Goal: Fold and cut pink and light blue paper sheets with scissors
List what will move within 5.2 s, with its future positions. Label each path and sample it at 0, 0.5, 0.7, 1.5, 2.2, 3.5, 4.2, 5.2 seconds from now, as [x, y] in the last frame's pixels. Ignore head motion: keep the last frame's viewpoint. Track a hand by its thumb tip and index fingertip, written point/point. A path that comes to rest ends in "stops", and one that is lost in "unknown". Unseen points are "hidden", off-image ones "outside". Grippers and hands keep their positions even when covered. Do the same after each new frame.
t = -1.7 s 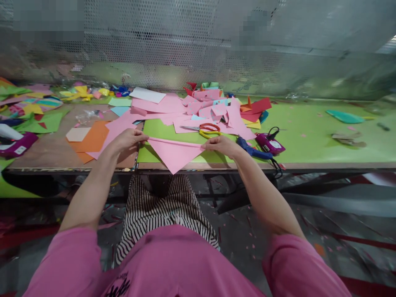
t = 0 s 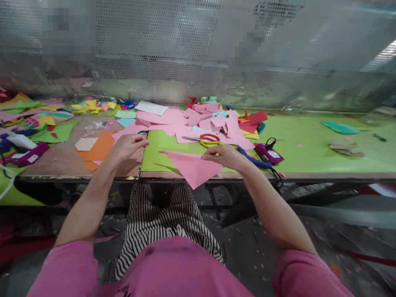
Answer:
folded pink paper triangle: [195, 168] [173, 172] [167, 168] [168, 170] [175, 164] [177, 166] [180, 175] [184, 178]
left hand: [151, 142]/[150, 148] [174, 160]/[169, 164] [166, 157]/[160, 160] [161, 161]/[163, 162] [167, 174]/[167, 173] [167, 167]/[165, 161] [172, 161]/[171, 166] [173, 187]/[173, 178]
right hand: [200, 156]/[205, 162] [194, 157]/[198, 162] [207, 149]/[211, 155] [180, 186]/[184, 174] [183, 176]/[183, 176] [166, 158]/[171, 152] [168, 157]/[182, 158] [176, 149]/[183, 138]

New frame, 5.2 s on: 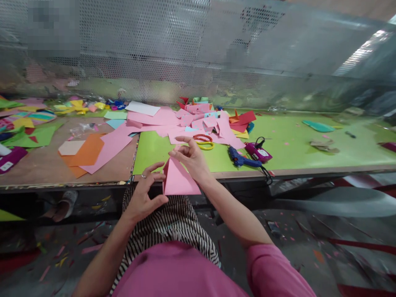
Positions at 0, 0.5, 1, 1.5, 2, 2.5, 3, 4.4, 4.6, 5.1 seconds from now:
folded pink paper triangle: [178, 181] [178, 186] [173, 189] [169, 187] [165, 187] [168, 190] [167, 189] [179, 172] [176, 174] [152, 165]
left hand: [167, 191]/[167, 180] [167, 203]/[165, 206] [163, 177]/[162, 175] [161, 176]/[161, 175] [157, 175]/[155, 174] [159, 176]/[158, 175] [158, 176]/[157, 175] [159, 177]/[163, 170] [160, 174]/[168, 175] [148, 172]/[147, 174]
right hand: [169, 151]/[176, 139] [169, 154]/[176, 142] [161, 160]/[166, 147] [160, 158]/[163, 163] [163, 158]/[161, 164] [158, 161]/[162, 167] [155, 161]/[161, 167] [179, 147]/[186, 153] [173, 153]/[178, 159] [199, 168]/[182, 143]

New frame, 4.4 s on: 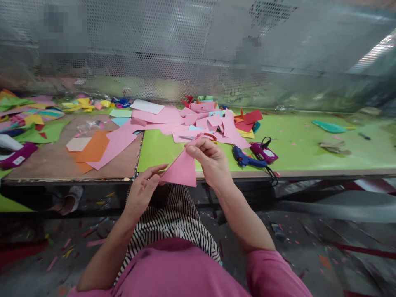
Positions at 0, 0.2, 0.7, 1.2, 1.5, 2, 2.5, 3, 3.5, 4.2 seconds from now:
folded pink paper triangle: [183, 170] [179, 171] [156, 162] [144, 165] [142, 169] [138, 176] [157, 167] [165, 171] [166, 171] [171, 175]
left hand: [163, 174]/[166, 168] [164, 171]/[171, 172] [152, 169]/[151, 171] [149, 174]/[145, 174] [150, 176]/[147, 176] [150, 176]/[147, 178] [156, 174]/[152, 176] [150, 165]/[149, 167] [151, 166]/[148, 168] [156, 169]/[152, 168]
right hand: [184, 145]/[191, 151] [178, 151]/[182, 156] [204, 166]/[187, 141] [182, 173]/[184, 173] [184, 172]/[194, 168] [187, 174]/[188, 168] [191, 167]/[193, 171] [193, 167]/[195, 171] [191, 169]/[190, 168] [178, 173]/[178, 173]

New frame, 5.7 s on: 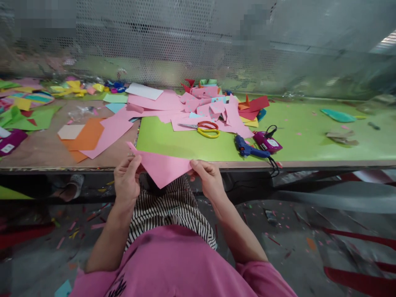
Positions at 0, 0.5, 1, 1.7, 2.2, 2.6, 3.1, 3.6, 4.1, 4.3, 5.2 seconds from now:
folded pink paper triangle: [162, 167] [147, 148] [154, 147] [162, 142] [167, 148] [174, 147] [175, 151] [181, 139] [183, 145] [180, 143] [181, 136]
left hand: [141, 155]/[139, 160] [169, 165]/[170, 159] [176, 156]/[184, 152] [155, 150]/[162, 154] unknown
right hand: [191, 161]/[188, 172] [177, 153]/[174, 165] [183, 155]/[179, 168] [192, 156]/[182, 168] [187, 155]/[177, 162] [181, 156]/[182, 167] [186, 151]/[185, 151] [185, 139]/[191, 135] [189, 143]/[193, 143] [187, 139]/[192, 141] [192, 138]/[191, 141]

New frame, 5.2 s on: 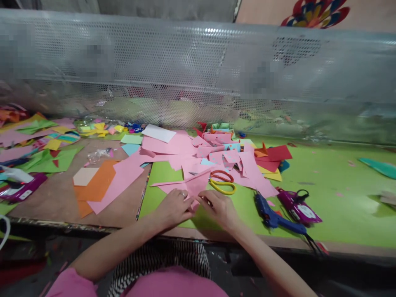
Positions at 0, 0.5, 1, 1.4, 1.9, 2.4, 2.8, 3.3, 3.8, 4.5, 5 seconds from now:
folded pink paper triangle: [189, 189] [189, 187] [189, 187] [188, 190] [185, 194] [182, 195] [182, 197] [188, 198] [190, 196] [188, 190] [189, 191]
left hand: [194, 213]/[191, 202] [197, 219]/[197, 202] [197, 218]/[195, 201] [193, 215]/[193, 203] [185, 225]/[186, 207] [181, 216]/[180, 205] [181, 192]/[181, 182] [185, 188]/[186, 185] [189, 196]/[185, 199] [186, 195]/[184, 196] [188, 193]/[186, 194]
right hand: [200, 197]/[199, 199] [194, 199]/[190, 194] [198, 197]/[192, 194] [191, 206]/[192, 198] [191, 214]/[192, 205] [201, 199]/[190, 192] [189, 194]/[186, 192] [190, 191]/[189, 193] [193, 195]/[194, 200] [186, 220]/[190, 206] [187, 216]/[189, 206]

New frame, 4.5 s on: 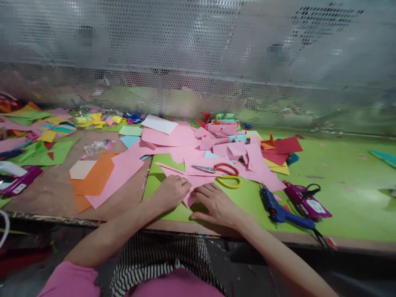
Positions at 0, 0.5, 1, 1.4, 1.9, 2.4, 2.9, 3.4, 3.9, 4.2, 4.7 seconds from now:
folded pink paper triangle: [191, 186] [192, 186] [195, 186] [195, 185] [194, 185] [194, 185] [193, 185] [194, 185] [187, 190] stops
left hand: [188, 191]/[187, 192] [190, 188]/[189, 189] [192, 189]/[190, 190] [192, 188]/[191, 190] [192, 188]/[190, 190] [192, 188]/[190, 190] [192, 188]/[191, 190] [192, 189]/[191, 190] [184, 180]/[186, 177] [180, 179]/[177, 179] [179, 180]/[176, 179]
right hand: [189, 216]/[193, 202] [190, 212]/[192, 202] [191, 209]/[193, 201] [192, 208]/[192, 201] [193, 207]/[193, 200] [194, 207]/[193, 200] [194, 206]/[192, 200] [194, 205]/[192, 200] [189, 217]/[190, 205] [188, 217]/[190, 203] [186, 218]/[187, 205]

